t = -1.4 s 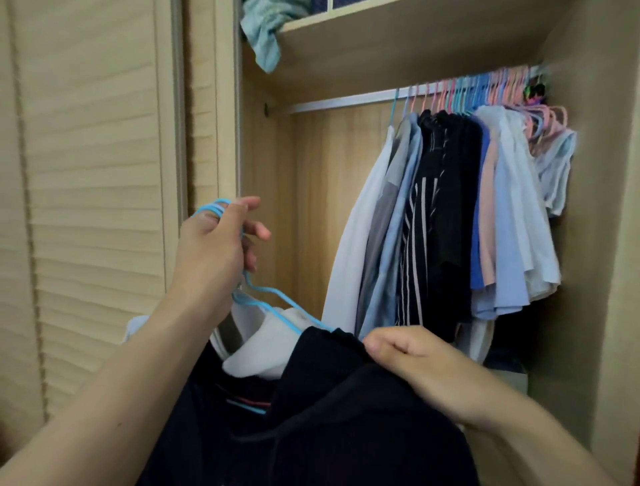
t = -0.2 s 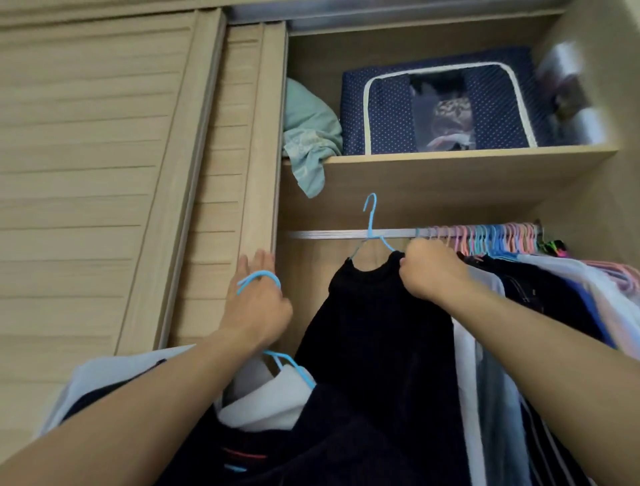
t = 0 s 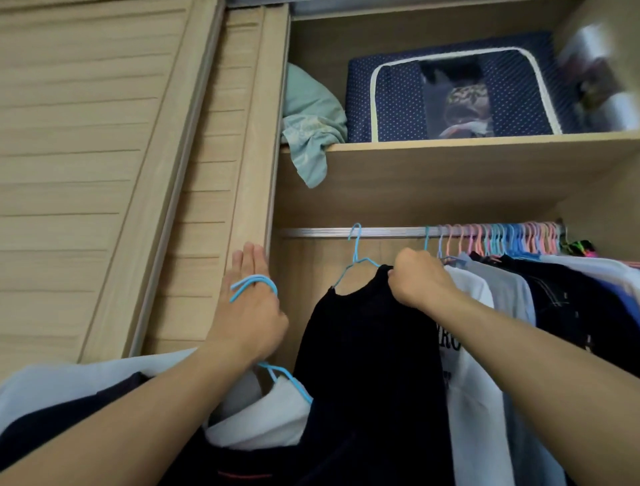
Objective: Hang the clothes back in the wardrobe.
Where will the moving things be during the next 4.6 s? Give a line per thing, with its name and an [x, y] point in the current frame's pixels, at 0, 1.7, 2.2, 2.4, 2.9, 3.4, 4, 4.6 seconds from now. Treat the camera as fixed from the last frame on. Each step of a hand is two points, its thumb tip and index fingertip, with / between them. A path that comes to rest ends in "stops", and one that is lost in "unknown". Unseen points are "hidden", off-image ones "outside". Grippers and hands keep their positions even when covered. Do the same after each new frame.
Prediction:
black printed hoodie on hanger: [240, 469] outside outside outside outside outside [472, 455] [424, 387]
light grey logo hoodie on hanger: [255, 416] [253, 439] outside [402, 461] outside outside outside [268, 470]
left hand: [272, 305]/[252, 243] [257, 321]/[257, 278] [327, 319]/[333, 325] [395, 269]/[386, 289] [431, 292]/[432, 336] [309, 338]/[328, 375] [228, 312]/[228, 266] [259, 365]/[256, 287]
right hand: [397, 271]/[403, 276] [322, 422]/[322, 471] unknown

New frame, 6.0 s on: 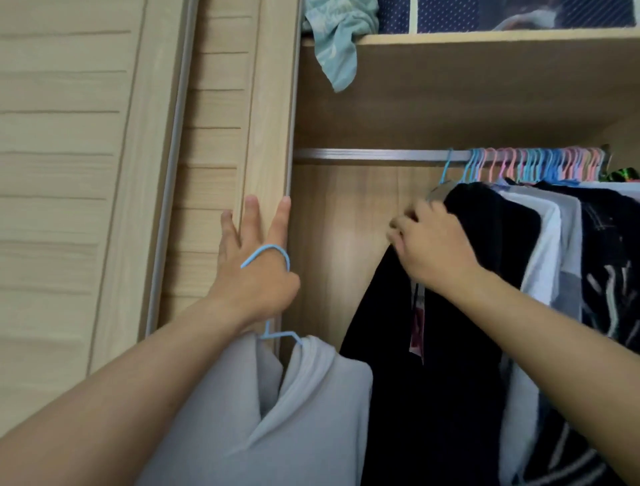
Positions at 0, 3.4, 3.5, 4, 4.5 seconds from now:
black printed hoodie on hanger: [430, 351] [491, 303] stops
light grey logo hoodie on hanger: [275, 421] [409, 293] [406, 298] [447, 308] [433, 326]
left hand: [285, 278]/[279, 195] [395, 197]/[393, 202] [380, 185]/[373, 181] [302, 206]/[298, 198] [278, 241]/[290, 217]
right hand: [390, 242]/[397, 242] [423, 196]/[422, 188] [430, 194]/[424, 192] [500, 213]/[502, 211] [463, 239]/[470, 211]

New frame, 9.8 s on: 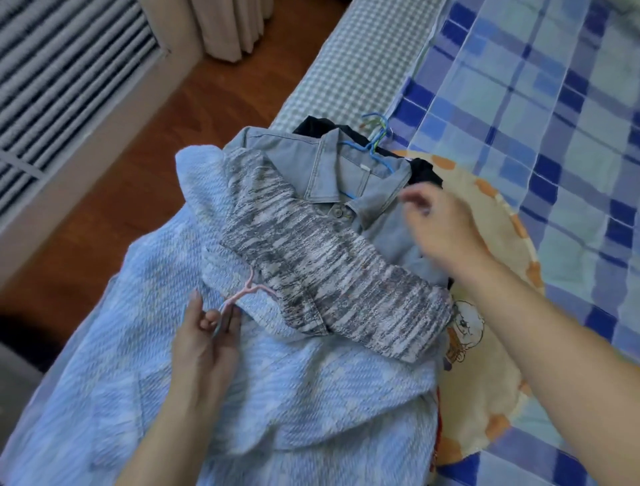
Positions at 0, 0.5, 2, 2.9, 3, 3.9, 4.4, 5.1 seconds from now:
light blue plaid shirt on hanger: [260, 386] [263, 400] hidden hidden hidden hidden hidden hidden
right hand: [409, 202]/[402, 191] [404, 230]/[398, 222] unknown

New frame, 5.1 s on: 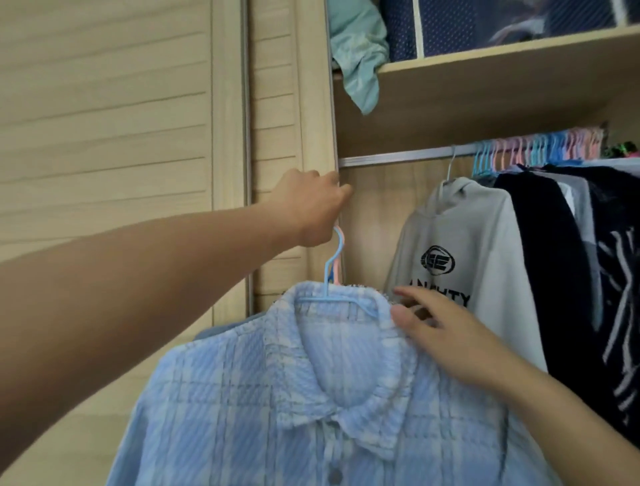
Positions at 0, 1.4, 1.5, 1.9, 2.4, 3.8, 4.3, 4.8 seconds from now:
light blue plaid shirt on hanger: [320, 421] [598, 387] [596, 378] [584, 429] [484, 423] [445, 315] [443, 290] [454, 292]
grey streak-patterned jacket on hanger: hidden [333, 428] [332, 430] outside outside [326, 402] [329, 383] [319, 378]
denim jacket on hanger: [225, 329] [294, 378] [292, 378] [203, 451] [97, 413] [235, 401] [277, 385] [290, 373]
left hand: [327, 217]/[336, 194] [352, 290]/[344, 263] [352, 289]/[343, 266] [296, 304]/[301, 246] [273, 286]/[260, 240] [316, 302]/[339, 270] [318, 313]/[337, 282] [325, 312]/[337, 290]
right hand: [392, 314]/[388, 298] [616, 233]/[587, 237] [610, 219]/[581, 221] [574, 254]/[562, 242] [499, 286]/[490, 282] [458, 191]/[449, 190] [455, 159]/[452, 158] [465, 181]/[463, 180]

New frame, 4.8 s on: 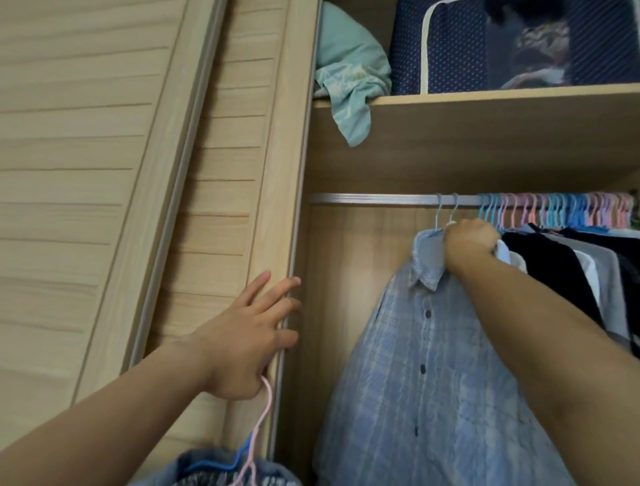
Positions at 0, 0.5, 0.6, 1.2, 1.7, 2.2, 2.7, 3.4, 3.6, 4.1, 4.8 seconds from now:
light blue plaid shirt on hanger: [440, 371] [474, 393] [467, 400] [436, 427] [436, 427] [436, 427] [436, 427] [436, 427] [436, 427] [436, 427] hidden
grey streak-patterned jacket on hanger: [225, 479] outside outside outside outside outside hidden outside outside [504, 433] [452, 341]
denim jacket on hanger: [185, 466] [156, 483] outside outside outside outside outside outside outside [261, 478] [305, 384]
left hand: [256, 379]/[284, 349] [264, 374]/[290, 346] [266, 372]/[292, 345] [262, 374]/[291, 347] [258, 379]/[310, 327] [252, 383]/[288, 356] [264, 389]/[293, 359] [222, 311]/[231, 281] [179, 286]/[199, 263] [257, 329]/[293, 273] [304, 279]/[323, 236]
right hand: [463, 237]/[463, 235] [494, 240]/[498, 233] [452, 257]/[455, 247] outside [456, 469]/outside outside outside outside [520, 429]/[583, 443] [470, 228]/[470, 221] [460, 212]/[462, 206]

